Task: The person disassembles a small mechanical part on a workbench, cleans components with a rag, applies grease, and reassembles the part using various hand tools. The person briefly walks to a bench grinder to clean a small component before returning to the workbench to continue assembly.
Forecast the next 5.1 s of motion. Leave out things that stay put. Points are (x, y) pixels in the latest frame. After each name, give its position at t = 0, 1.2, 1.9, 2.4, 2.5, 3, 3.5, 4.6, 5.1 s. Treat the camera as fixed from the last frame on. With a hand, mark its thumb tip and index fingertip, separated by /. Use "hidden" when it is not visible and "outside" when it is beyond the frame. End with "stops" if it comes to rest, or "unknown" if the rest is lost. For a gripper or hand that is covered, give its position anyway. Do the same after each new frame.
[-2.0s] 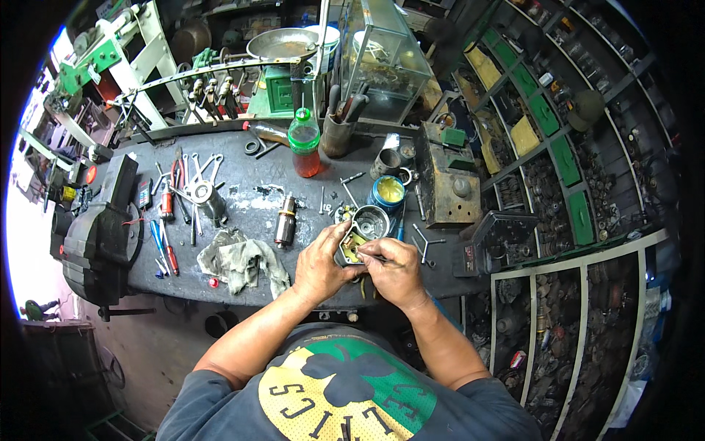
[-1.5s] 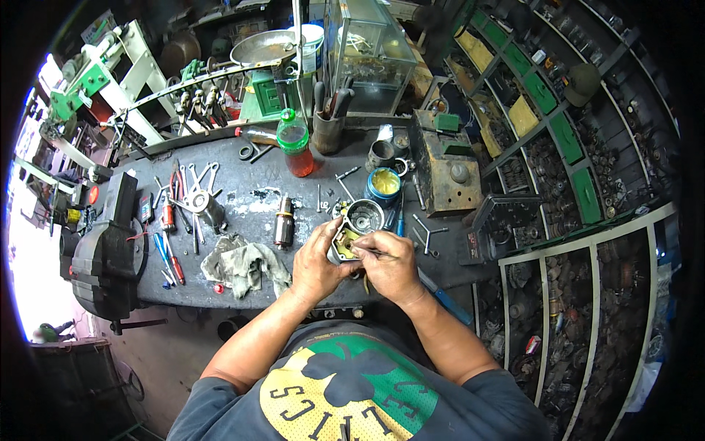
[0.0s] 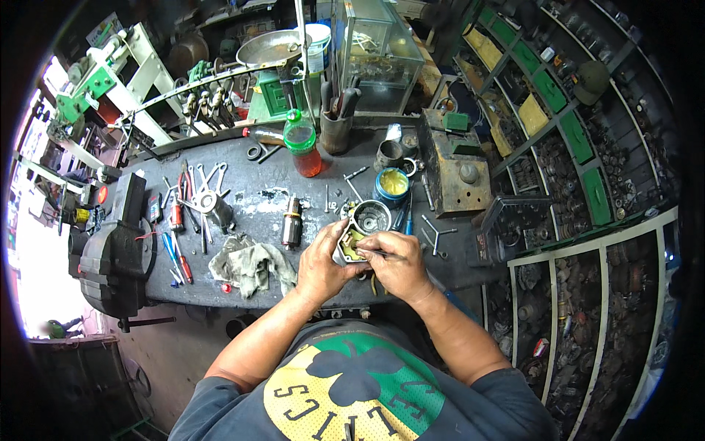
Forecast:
aluminium starter motor housing: (361, 232) (361, 229) (361, 227) (370, 226) (361, 220) (363, 228) (354, 243) stops
thin metal scraping tool: (373, 250) (372, 252) (375, 248) (423, 240) (421, 237) (428, 247) (382, 249) (382, 255) (382, 255)
left hand: (364, 265)/(346, 218) (362, 264)/(345, 216) (361, 260)/(345, 214) (351, 255)/(374, 210) (350, 253)/(364, 202) (347, 252)/(370, 203) (367, 273)/(331, 197) (366, 270)/(334, 223) (367, 271)/(332, 222)
right hand: (362, 252)/(365, 247) (364, 251)/(363, 244) (365, 247)/(368, 245) (400, 238)/(402, 234) (403, 237)/(407, 227) (410, 247)/(412, 236) (371, 243)/(373, 237) (367, 245)/(368, 241) (361, 247)/(362, 241)

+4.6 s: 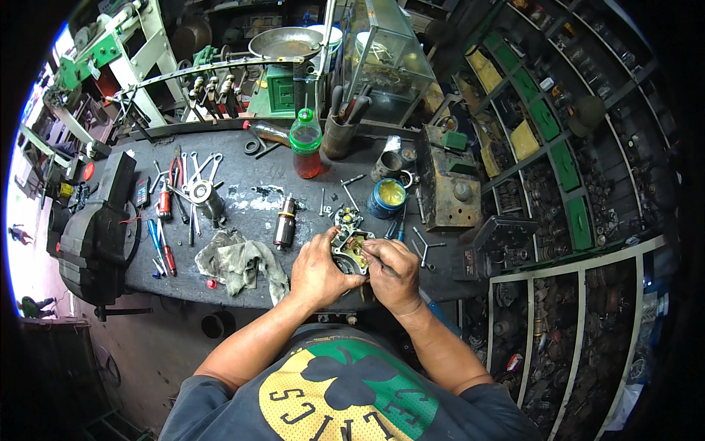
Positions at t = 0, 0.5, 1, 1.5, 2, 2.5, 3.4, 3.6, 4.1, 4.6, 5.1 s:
thin metal scraping tool: (381, 262) (381, 263) (373, 264) (375, 262) (375, 254) (378, 255) (377, 265) (377, 264) (371, 257) (419, 237) (363, 239)
left hand: (361, 277)/(332, 227) (362, 277)/(330, 227) (356, 275)/(327, 227) (359, 274)/(329, 226) (362, 276)/(330, 226) (362, 276)/(330, 227) (362, 280)/(329, 231) (362, 279)/(328, 230) (362, 277)/(328, 226) (262, 274)/(245, 259) (255, 282)/(248, 274)
right hand: (366, 252)/(369, 248) (361, 253)/(363, 248) (359, 255)/(361, 249) (362, 252)/(363, 247) (366, 253)/(364, 246) (367, 252)/(367, 247) (365, 257)/(364, 251) (363, 254)/(364, 249) (363, 252)/(363, 247) (410, 255)/(418, 248) (367, 245)/(375, 244)

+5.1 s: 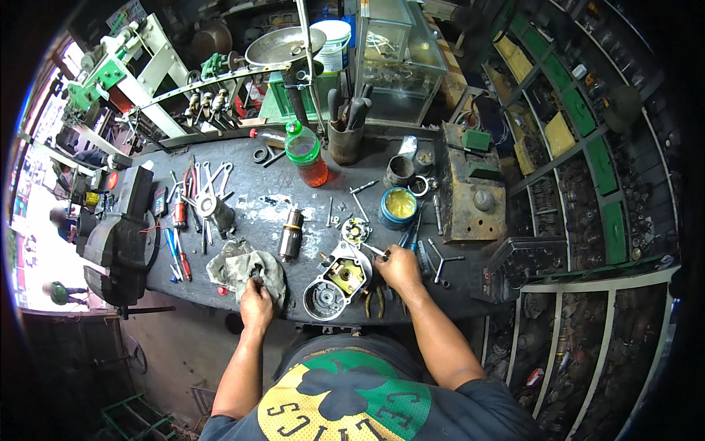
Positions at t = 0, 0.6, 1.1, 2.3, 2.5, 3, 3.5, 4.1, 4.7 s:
thin metal scraping tool: (374, 250) (380, 278) hidden hidden hidden hidden hidden hidden hidden
grey cloth rag: (242, 270) (242, 270) (242, 273) (172, 427) (158, 428) (112, 408) (76, 360) (51, 279) (51, 218)
steel plunger with copper disc: (258, 280) (430, 295) (447, 286) (197, 404) (179, 415) (128, 405) (82, 351) (59, 268) (55, 207)
left hand: (266, 290)/(260, 283) (329, 218)/(330, 203) (239, 273)/(231, 263) (181, 408)/(168, 405) (172, 417)/(161, 412) (124, 408)/(122, 408) (84, 358)/(83, 359) (60, 282)/(58, 278) (58, 221)/(58, 217)
right hand: (379, 257)/(388, 256) (430, 305)/(430, 283) (450, 297)/(442, 277) (191, 403)/(198, 407) (176, 414)/(181, 418) (126, 409)/(131, 406) (82, 354)/(82, 351) (60, 282)/(60, 280) (54, 209)/(56, 208)

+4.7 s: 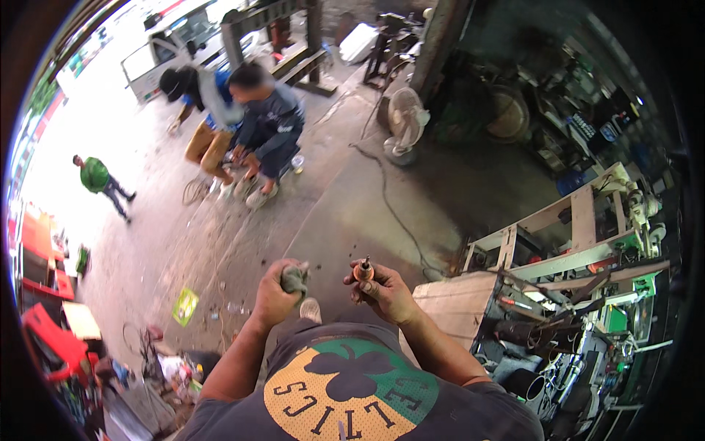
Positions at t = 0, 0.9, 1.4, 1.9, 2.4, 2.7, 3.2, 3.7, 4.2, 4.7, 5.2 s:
grey cloth rag: (293, 280) (307, 144) (329, 84) (344, 50) (354, 28) hidden hidden hidden hidden hidden hidden
steel plunger with copper disc: (365, 272) (373, 69) (358, 51) (348, 45) (357, 27) (361, 25) (371, 28) stops
left hand: (304, 287)/(302, 270) (308, 142)/(302, 144) (354, 55)/(356, 50) (346, 46)/(345, 45) (356, 27)/(356, 26) (361, 24)/(360, 25) (370, 24)/(369, 26) stops
right hand: (363, 283)/(351, 267) (375, 70)/(373, 73) (364, 51)/(364, 51) (348, 46)/(347, 47) (377, 37)/(376, 40) (390, 42)/(386, 43) (377, 29)/(375, 32) stops

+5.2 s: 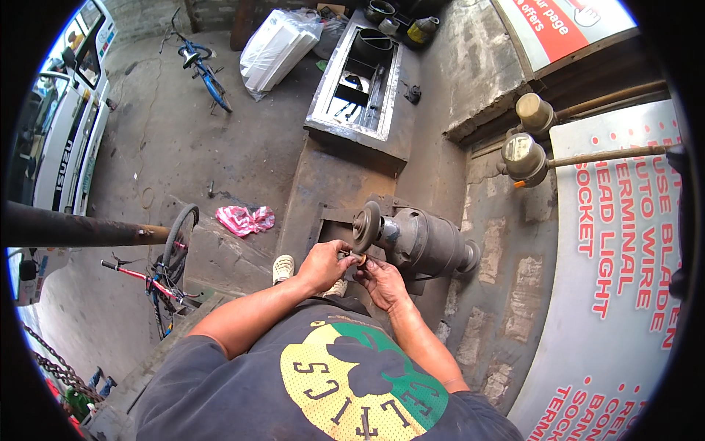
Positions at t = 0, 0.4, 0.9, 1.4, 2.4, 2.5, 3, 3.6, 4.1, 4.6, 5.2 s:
steel plunger with copper disc: (356, 258) (358, 258) (359, 259) (332, 283) outside outside outside outside outside outside hidden
left hand: (353, 259)/(347, 250) (355, 258)/(347, 249) (360, 261)/(352, 253) (337, 288)/(328, 278) outside outside outside outside outside outside outside
right hand: (370, 259)/(360, 257) (373, 253)/(362, 258) (373, 253)/(361, 261) (392, 255)/(383, 261) (278, 368)/(275, 360) (270, 389)/(265, 383) outside outside outside outside outside

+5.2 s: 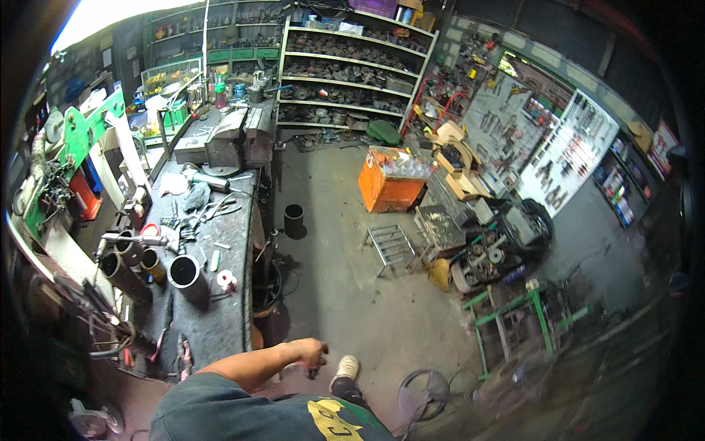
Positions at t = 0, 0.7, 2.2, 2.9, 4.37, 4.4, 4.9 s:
thin metal scraping tool: hidden hidden (261, 97) (261, 97) (262, 63) (263, 63) (267, 68)
grey cloth rag: (314, 364) (309, 246) (255, 100) stops
steel plunger with copper disc: hidden hidden (316, 119) (289, 99) (266, 68) stops
left hand: (322, 363)/(324, 352) (315, 240)/(304, 239) (242, 110)/(236, 107) (239, 108)/(234, 109) (258, 67)/(252, 71) (259, 67)/(253, 71) (268, 71)/(260, 72)
right hand: (383, 422)/(385, 424) (432, 246)/(434, 248) (316, 119)/(317, 119) (290, 99)/(288, 99) (268, 68)/(263, 68) stops

